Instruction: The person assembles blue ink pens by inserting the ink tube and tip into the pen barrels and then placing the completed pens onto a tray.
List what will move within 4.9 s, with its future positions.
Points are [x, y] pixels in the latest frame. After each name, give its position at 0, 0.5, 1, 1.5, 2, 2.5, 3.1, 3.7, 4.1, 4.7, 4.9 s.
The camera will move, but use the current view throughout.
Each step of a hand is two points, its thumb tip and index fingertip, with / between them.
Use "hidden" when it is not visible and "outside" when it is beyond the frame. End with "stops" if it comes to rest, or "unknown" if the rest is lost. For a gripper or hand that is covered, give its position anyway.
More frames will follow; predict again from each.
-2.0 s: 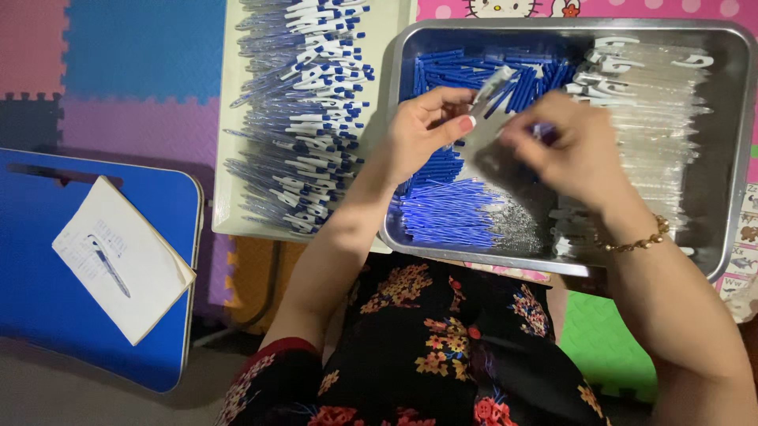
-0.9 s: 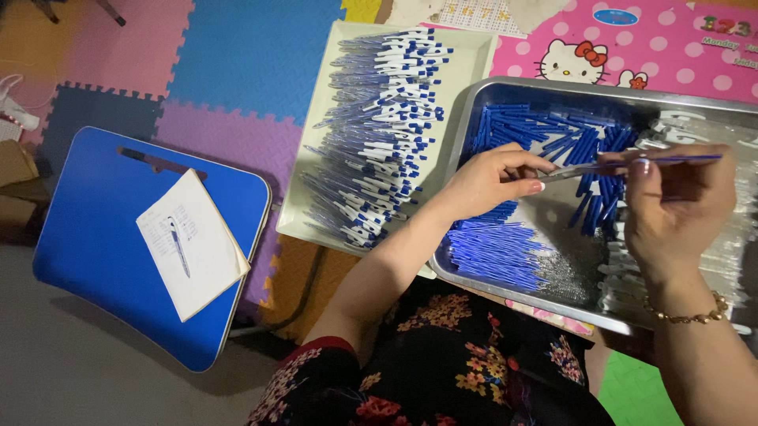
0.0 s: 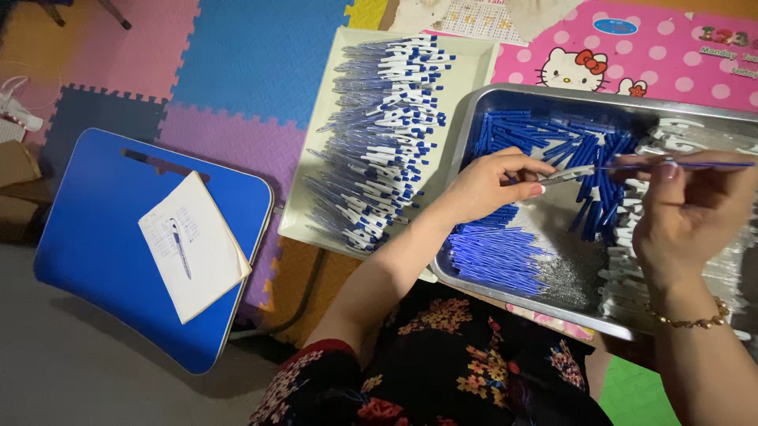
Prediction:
clear pen barrel with white clip: [557, 178] [559, 180] [558, 179] [558, 178] [555, 175] [553, 165] [541, 171] [543, 172] stops
thin blue ink tube: [680, 166] [628, 161] [620, 159] hidden hidden hidden hidden hidden hidden hidden hidden
thin blue ink tube: hidden hidden hidden [616, 196] [603, 201] [605, 171] [612, 171] [618, 171] [660, 160] [600, 169] [583, 165]
left hand: [539, 191]/[554, 173] [541, 193]/[555, 175] [542, 194]/[555, 175] [542, 193]/[555, 175] [540, 190]/[552, 170] [536, 182]/[548, 163] [531, 186]/[543, 168] [534, 183]/[545, 163] [533, 184]/[544, 164] stops
right hand: [675, 156]/[684, 162] [607, 167]/[619, 167] [601, 165]/[663, 136] [603, 163]/[594, 158] [597, 170]/[587, 145] [607, 182]/[621, 177] [652, 158]/[661, 155] [610, 175]/[623, 180] [645, 160]/[658, 152] [598, 175]/[612, 166] [590, 175]/[604, 166]

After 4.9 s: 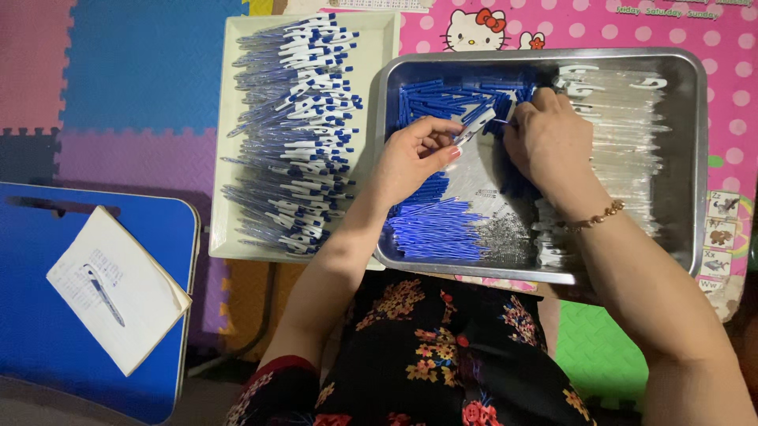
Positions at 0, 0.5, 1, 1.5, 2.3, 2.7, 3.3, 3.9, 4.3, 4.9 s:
clear pen barrel with white clip: [467, 133] [471, 137] [469, 138] [470, 139] [475, 143] [476, 146] [475, 155] [476, 153] [474, 149] hidden
thin blue ink tube: [502, 122] [563, 109] [561, 114] [572, 111] [585, 115] [568, 120] [566, 117] [572, 111] [572, 112] [586, 104]
blue plastic pen plunger: hidden [510, 112] [516, 119] [518, 118] [521, 118] [511, 124] [506, 136] [511, 130] [512, 127] hidden
left hand: [459, 154]/[459, 131] [460, 154]/[466, 135] [459, 154]/[466, 135] [459, 155]/[467, 136] [462, 159]/[471, 139] [463, 164]/[472, 144] [466, 170]/[476, 153] [465, 167]/[475, 153] [457, 165]/[465, 148] [298, 132]/[286, 95]
right hand: [510, 131]/[521, 120] [519, 110]/[518, 107] [521, 117]/[522, 114] [531, 111]/[529, 105] [534, 104]/[544, 101] [512, 118]/[521, 117] [508, 136]/[515, 131] [513, 129]/[522, 129] [523, 117]/[527, 116] [536, 101]/[544, 106]

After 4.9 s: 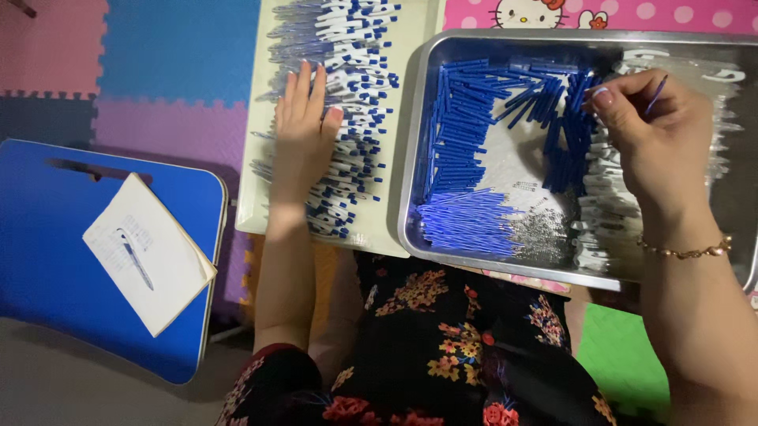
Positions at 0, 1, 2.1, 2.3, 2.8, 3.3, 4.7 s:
clear pen barrel with white clip: hidden hidden [500, 129] [502, 146] [500, 145] [501, 135] [502, 138]
thin blue ink tube: [655, 96] [530, 160] [522, 171] [524, 175] [620, 123] [590, 137] [641, 129]
left hand: [331, 110]/[322, 70] [483, 161]/[484, 150] [495, 141]/[507, 116] [497, 150]/[509, 138] [495, 151]/[511, 133] [492, 148]/[508, 127] [493, 144]/[510, 126]
right hand: [595, 90]/[604, 96] [531, 176]/[528, 155] [530, 191]/[531, 170] [522, 201]/[530, 179] [550, 130]/[564, 123] [535, 130]/[537, 120] [557, 123]/[568, 118]

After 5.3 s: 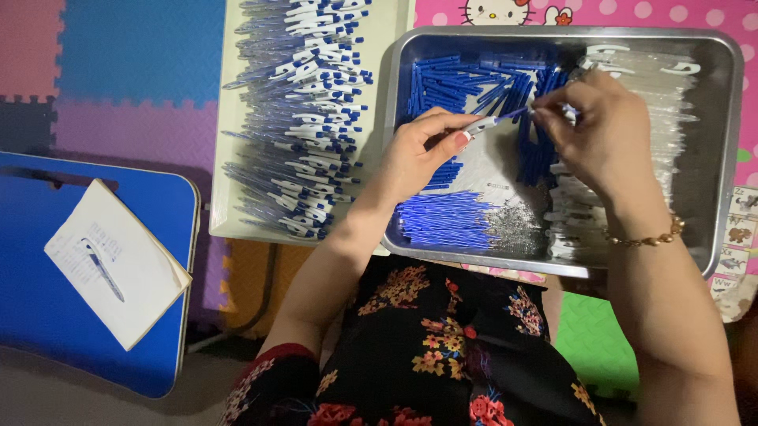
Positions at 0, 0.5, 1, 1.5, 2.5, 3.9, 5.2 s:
clear pen barrel with white clip: [471, 130] [468, 127] [469, 125] [468, 126] [480, 132] [501, 126] [318, 65]
thin blue ink tube: [570, 112] [514, 122] [597, 108] [589, 114] [592, 113] [626, 89] [662, 79]
blue plastic pen plunger: hidden hidden [515, 108] [518, 120] [517, 115] [554, 97] [356, 60]
left hand: [464, 136]/[479, 117] [463, 129]/[472, 112] [463, 133]/[475, 114] [463, 132]/[478, 114] [470, 141]/[485, 119] [475, 148]/[490, 127] [314, 77]/[324, 61]
right hand: [537, 112]/[540, 106] [518, 136]/[537, 125] [537, 109]/[539, 110] [539, 120]/[539, 121] [526, 106]/[534, 105] [562, 88]/[565, 95] [601, 66]/[603, 78]

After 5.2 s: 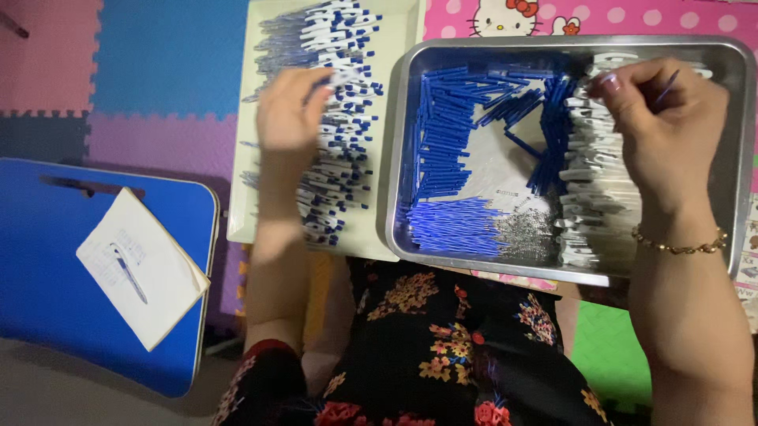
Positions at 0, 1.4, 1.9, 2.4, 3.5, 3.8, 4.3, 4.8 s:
clear pen barrel with white clip: hidden [470, 122] [454, 116] [451, 115] [490, 156] stops
thin blue ink tube: [667, 86] [523, 156] [491, 179] [496, 171] [572, 130] [575, 124] [572, 124] [602, 126]
thin blue ink tube: hidden hidden hidden hidden [563, 107] [567, 99] [559, 110] [585, 93]
left hand: [325, 90]/[335, 75] [463, 136]/[474, 104] [447, 126]/[458, 100] [445, 126]/[456, 98] [483, 163]/[500, 142] [482, 163]/[497, 143] [481, 162]/[496, 138] [482, 163]/[501, 144]
right hand: [604, 75]/[607, 86] [500, 170]/[503, 167] [484, 196]/[485, 184] [509, 189]/[521, 176] [517, 143]/[528, 138] [519, 137]/[531, 134] [515, 142]/[526, 137] [539, 123]/[548, 125]

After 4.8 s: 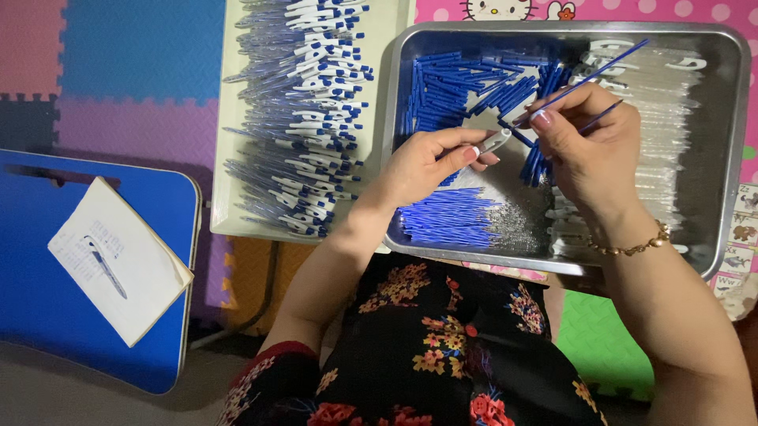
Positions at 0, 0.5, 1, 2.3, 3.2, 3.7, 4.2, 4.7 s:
clear pen barrel with white clip: [484, 147] [472, 130] [463, 116] [485, 132] [480, 141] [484, 133] [471, 125] [324, 90]
thin blue ink tube: [599, 116] [538, 120] [565, 105] [597, 108] [584, 106] [583, 102] [575, 106] [587, 100]
blue plastic pen plunger: [516, 134] [516, 134] [521, 109] [526, 109] [510, 127] [519, 113] [505, 101] [362, 75]
left hand: [476, 153]/[495, 134] [465, 141]/[483, 123] [455, 132]/[465, 94] [468, 151]/[486, 123] [469, 154]/[489, 128] [470, 151]/[488, 121] [459, 140]/[478, 118] [321, 92]/[335, 75]
right hand: [536, 112]/[544, 115] [520, 123]/[529, 118] [531, 118]/[530, 109] [535, 102]/[552, 92] [513, 125]/[522, 116] [521, 108]/[530, 116] [524, 99]/[529, 112] [536, 95]/[544, 108]

